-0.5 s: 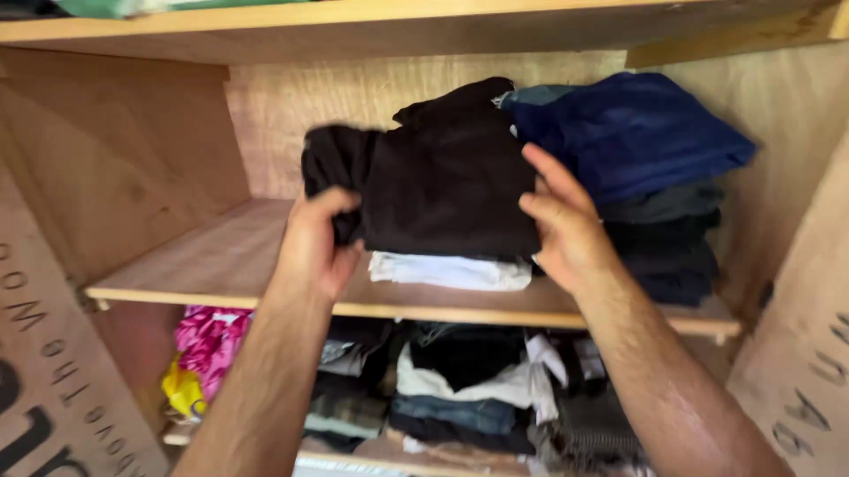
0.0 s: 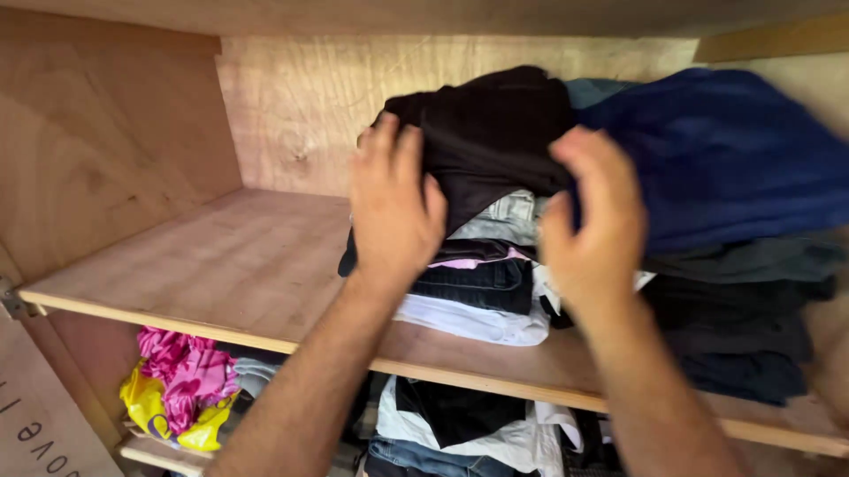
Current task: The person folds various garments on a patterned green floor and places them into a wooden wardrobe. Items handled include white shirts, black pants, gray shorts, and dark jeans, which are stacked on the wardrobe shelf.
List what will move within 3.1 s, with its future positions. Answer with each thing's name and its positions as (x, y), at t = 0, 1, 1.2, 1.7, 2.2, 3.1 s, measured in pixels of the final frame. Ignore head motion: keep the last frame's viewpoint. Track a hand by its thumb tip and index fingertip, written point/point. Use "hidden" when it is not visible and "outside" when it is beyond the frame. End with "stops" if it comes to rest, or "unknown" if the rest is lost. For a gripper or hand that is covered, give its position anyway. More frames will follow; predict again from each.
folded black pants: (475, 139) (373, 225) hidden hidden hidden hidden
left hand: (431, 179)/(415, 131) (160, 362)/(91, 308) outside unknown
right hand: (567, 198)/(555, 150) (173, 358)/(122, 304) outside unknown

